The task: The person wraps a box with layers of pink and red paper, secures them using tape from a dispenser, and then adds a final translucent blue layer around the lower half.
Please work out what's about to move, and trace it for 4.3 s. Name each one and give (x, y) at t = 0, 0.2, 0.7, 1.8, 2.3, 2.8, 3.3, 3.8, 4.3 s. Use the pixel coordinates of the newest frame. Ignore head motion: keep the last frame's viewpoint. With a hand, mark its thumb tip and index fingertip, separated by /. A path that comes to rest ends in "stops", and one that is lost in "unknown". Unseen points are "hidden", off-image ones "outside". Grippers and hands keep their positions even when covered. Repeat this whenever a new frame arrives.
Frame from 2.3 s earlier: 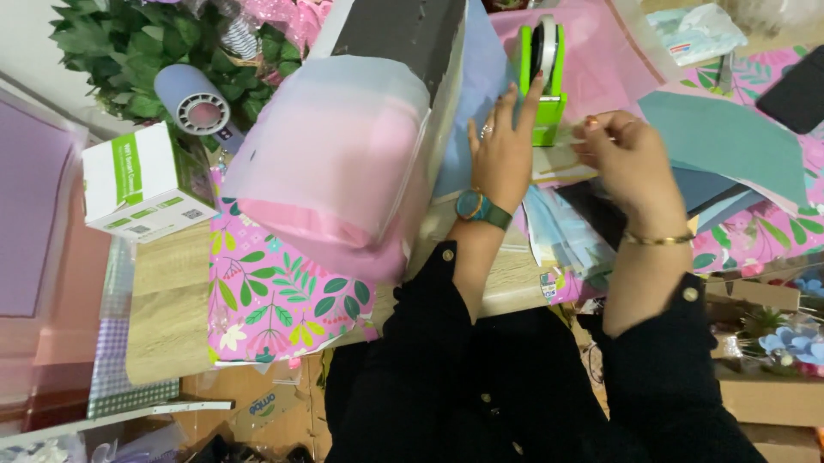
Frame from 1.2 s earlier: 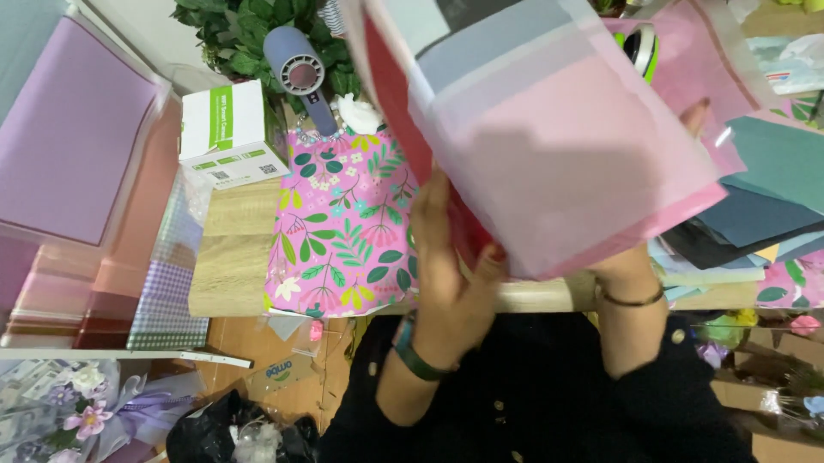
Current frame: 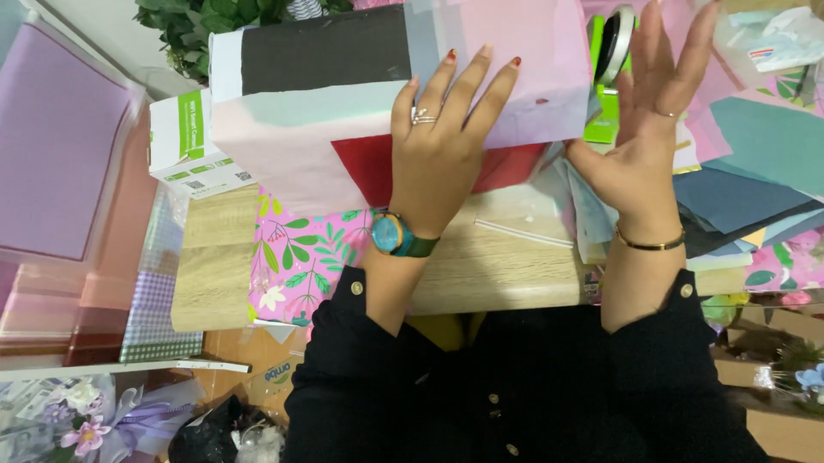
piece of clear tape: hidden hidden hidden (580, 95) (564, 104) (563, 95) (564, 92) stops
left hand: (479, 99)/(512, 66) (467, 96)/(505, 69) (506, 110)/(519, 103) (540, 83)/(535, 51) (541, 86)/(534, 50) (539, 84)/(530, 50) (539, 87)/(531, 51) (549, 88)/(530, 52) (548, 88)/(531, 56)
right hand: (567, 118)/(697, 21) (551, 106)/(638, 4) (584, 95)/(696, 34) (588, 106)/(590, 108) (574, 124)/(571, 126) (558, 117)/(551, 111) (551, 115)/(555, 104) (553, 114)/(559, 100) (554, 97)/(638, 48)

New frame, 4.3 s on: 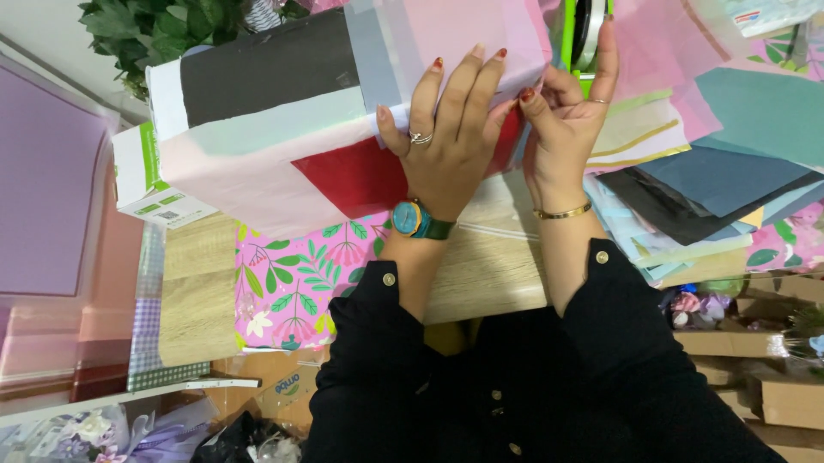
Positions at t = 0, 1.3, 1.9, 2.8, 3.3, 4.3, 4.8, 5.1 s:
box wrapped in pink, red and black paper: (350, 113) (342, 114) (342, 114) (359, 104) (361, 111) (349, 115) (396, 172) (424, 194)
piece of clear tape: hidden hidden hidden (396, 180) (372, 144) hidden hidden hidden
left hand: (515, 89)/(492, 58) (590, 161)/(596, 121) (583, 130)/(620, 84) (379, 144)/(272, 104) (366, 151)/(282, 112) (245, 204)/(172, 196) (338, 339)/(255, 297) (428, 346)/(330, 310)
right hand: (525, 95)/(611, 32) (593, 64)/(595, 71) (602, 106)/(594, 104) (403, 163)/(401, 136) (388, 142)/(399, 134) (516, 160)/(557, 96) (574, 86)/(605, 29) (468, 76)/(482, 21)

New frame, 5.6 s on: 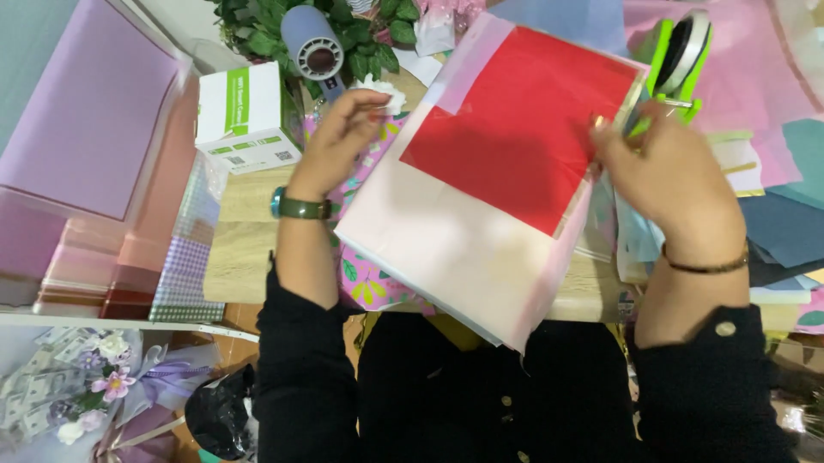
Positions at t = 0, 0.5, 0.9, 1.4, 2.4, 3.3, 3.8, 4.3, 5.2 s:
box wrapped in pink, red and black paper: (489, 180) (504, 144) (502, 150) (506, 144) (507, 132) stops
translucent light blue paper sheet: (566, 23) (566, 23) (566, 23) (690, 63) (492, 207) (512, 315) (532, 287) (514, 284) (517, 286)
left hand: (376, 122)/(386, 96) (409, 132)/(403, 87) (416, 128)/(401, 91) (413, 125)/(394, 99) (392, 176)/(363, 143) (437, 274)/(407, 218) (442, 274)/(390, 218) (398, 239)/(377, 233) (401, 242)/(402, 222)
right hand: (593, 119)/(629, 102) (609, 89)/(605, 66) (584, 111)/(576, 109) (653, 137)/(670, 109) (622, 264)/(578, 276) (611, 272)/(604, 264) (626, 237)/(623, 244) (645, 220)/(635, 231) (558, 257)/(559, 237)

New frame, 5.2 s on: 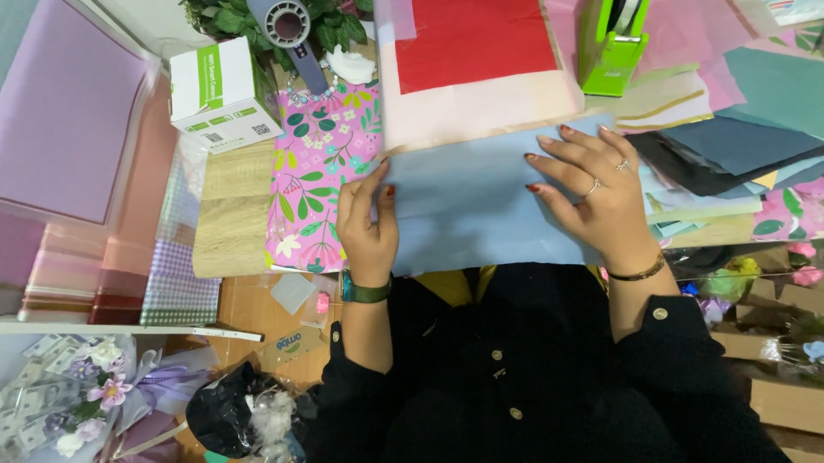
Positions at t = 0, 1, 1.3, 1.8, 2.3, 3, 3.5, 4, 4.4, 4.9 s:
translucent light blue paper sheet: (496, 199) (484, 202) (483, 207) (496, 198) (490, 197) (488, 206) stops
piece of clear tape: hidden hidden hidden hidden (630, 37) (545, 122) (528, 128) (522, 138) hidden hidden
left hand: (385, 187)/(385, 166) (478, 188)/(470, 159) (520, 171)/(526, 150) (491, 160)/(535, 142) (492, 148)/(529, 138) (494, 154)/(523, 137) (515, 163)/(510, 136) (519, 157)/(512, 134) (494, 153)/(525, 132) (512, 155)/(522, 134)
right hand: (534, 182)/(533, 161) (527, 179)/(536, 140) (528, 189)/(534, 137) (627, 21)/(636, 59) (632, 42)/(619, 65) (564, 101)/(547, 102) (539, 127)/(544, 125) (537, 131)/(560, 86) (646, 20)/(640, 32) (626, 32)/(616, 47)

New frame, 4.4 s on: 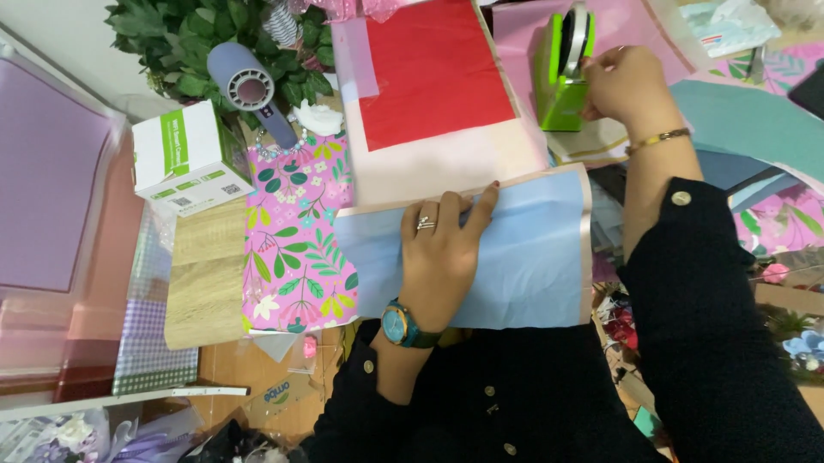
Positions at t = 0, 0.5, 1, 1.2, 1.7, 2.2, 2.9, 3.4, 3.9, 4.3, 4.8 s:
translucent light blue paper sheet: (466, 255) (464, 259) (462, 252) (463, 253) (457, 263) (461, 260) (455, 261) (457, 261) (506, 239) stops
piece of clear tape: hidden (576, 80) (571, 89) (506, 136) (420, 186) (374, 212) (370, 210) hidden hidden hidden hidden
left hand: (465, 208)/(492, 185) (483, 207)/(491, 186) (491, 218)/(483, 198) (486, 219)/(482, 203) (476, 229)/(470, 210) (414, 236)/(388, 225) (406, 236)/(364, 214) (415, 240)/(370, 212) (564, 137)/(552, 88) (558, 131)/(537, 118) (567, 170)/(562, 135)
right hand: (594, 63)/(590, 74) (577, 77)/(570, 90) (574, 107)/(570, 105) (507, 118)/(500, 110) (420, 179)/(417, 167) (391, 208)/(395, 208) (381, 207)/(398, 205) (432, 190)/(443, 176) (578, 65)/(582, 91) (581, 79)/(587, 87) (576, 129)/(580, 133)

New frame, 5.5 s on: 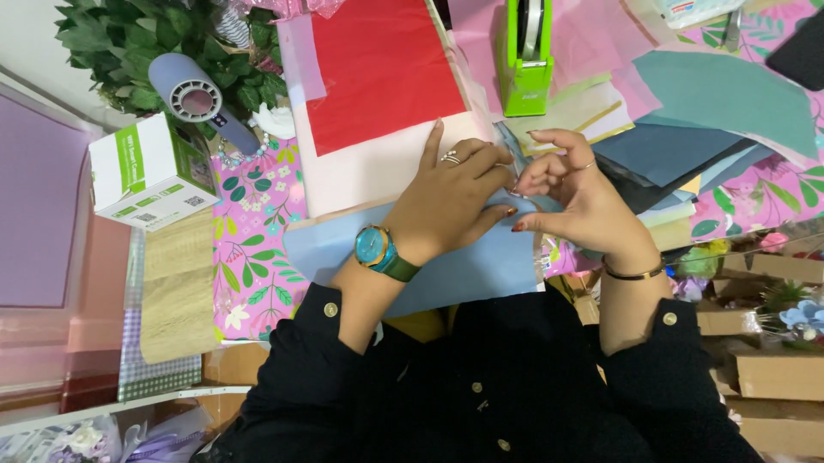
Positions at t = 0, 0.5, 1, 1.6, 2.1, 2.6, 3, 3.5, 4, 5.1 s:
piece of clear tape: (518, 193) (510, 190) hidden hidden hidden hidden hidden hidden hidden (500, 197)
left hand: (508, 207)/(506, 180) (512, 204)/(502, 182) (515, 194)/(498, 183) (519, 193)/(504, 179) (520, 188)/(505, 178) (517, 194)/(501, 186) (513, 191)/(497, 187) (515, 190)/(506, 175) (527, 197)/(498, 179) (525, 215)/(507, 162)
right hand: (516, 222)/(534, 129) (517, 188)/(529, 125) (520, 230)/(529, 142) (516, 179)/(545, 111) (516, 183)/(561, 112) (504, 188)/(526, 119) (501, 176)/(523, 118) (500, 177)/(525, 119) (521, 189)/(556, 117) (500, 201)/(552, 122)

